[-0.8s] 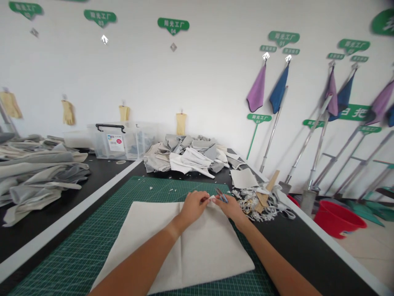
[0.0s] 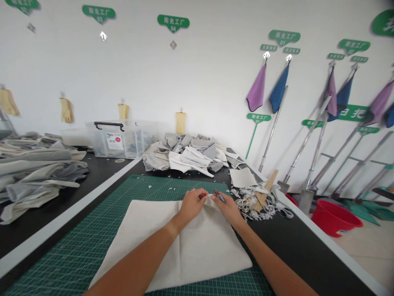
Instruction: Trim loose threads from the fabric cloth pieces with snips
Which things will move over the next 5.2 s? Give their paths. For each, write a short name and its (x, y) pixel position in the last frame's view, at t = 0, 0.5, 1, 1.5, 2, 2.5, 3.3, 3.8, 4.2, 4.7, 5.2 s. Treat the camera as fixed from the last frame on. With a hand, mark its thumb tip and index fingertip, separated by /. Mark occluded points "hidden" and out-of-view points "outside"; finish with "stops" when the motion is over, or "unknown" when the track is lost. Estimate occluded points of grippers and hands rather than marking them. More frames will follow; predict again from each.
blue-handled thread snips: (220, 197) (213, 196) (210, 196) stops

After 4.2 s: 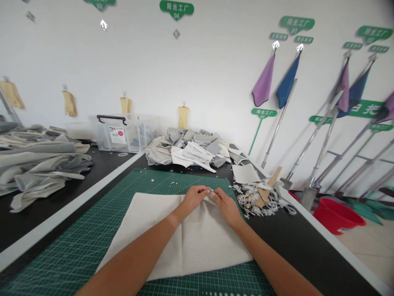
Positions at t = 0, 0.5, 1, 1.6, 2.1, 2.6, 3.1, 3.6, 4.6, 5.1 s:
off-white fabric cloth: (182, 236) (182, 236) (181, 236) (182, 236) (181, 236) (181, 236) (179, 224) (172, 182) (183, 247) (190, 245)
blue-handled thread snips: (212, 191) (213, 191) (212, 190) (212, 191) (213, 191) (220, 193) (223, 202) (250, 172) (231, 177) (232, 186)
left hand: (210, 191)/(212, 192) (209, 191)/(212, 192) (209, 189)/(211, 191) (209, 190)/(212, 191) (210, 191)/(212, 193) (209, 188)/(211, 190) (200, 158)/(203, 158) (158, 112)/(161, 113) (223, 189)/(219, 188) (219, 181)/(213, 192)
right hand: (214, 193)/(214, 198) (214, 194)/(214, 198) (214, 193)/(214, 198) (214, 194)/(214, 198) (214, 194)/(215, 200) (214, 193)/(218, 199) (214, 207)/(219, 211) (241, 174)/(253, 185) (216, 183)/(219, 190) (223, 195)/(217, 193)

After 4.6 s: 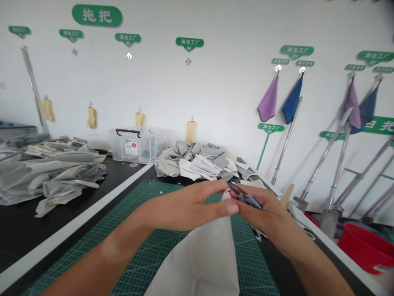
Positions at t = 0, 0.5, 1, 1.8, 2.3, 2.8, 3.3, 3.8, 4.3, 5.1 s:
off-white fabric cloth: (203, 261) (208, 260) (208, 258) (203, 251) (199, 242) (173, 232) (157, 232) (148, 226) (162, 196) (187, 201)
blue-handled thread snips: (244, 196) (245, 204) (240, 252) (238, 253) (232, 247) (226, 243) (228, 236) (234, 225) (267, 185) (303, 182)
left hand: (239, 207)/(234, 206) (234, 200)/(228, 209) (235, 193)/(224, 205) (226, 191)/(217, 202) (197, 161)/(191, 172) (163, 139)/(160, 147) (130, 127)/(128, 133) (95, 120)/(93, 124) (99, 126)/(98, 128) (123, 147)/(129, 145)
right hand: (231, 201)/(232, 207) (238, 213)/(231, 211) (245, 270)/(242, 263) (243, 285)/(208, 263) unknown

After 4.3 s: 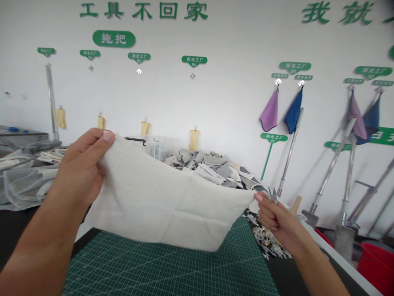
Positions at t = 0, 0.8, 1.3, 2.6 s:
off-white fabric cloth: (169, 206) (192, 211) (198, 221) (181, 210)
blue-handled thread snips: (272, 197) (308, 195) (306, 224) (283, 198)
left hand: (117, 139)/(115, 140) (134, 157)/(138, 154) (144, 170)/(146, 166) (130, 161)/(130, 156)
right hand: (258, 195)/(265, 207) (276, 185)/(277, 181) (274, 201)/(268, 198) (257, 187)/(257, 186)

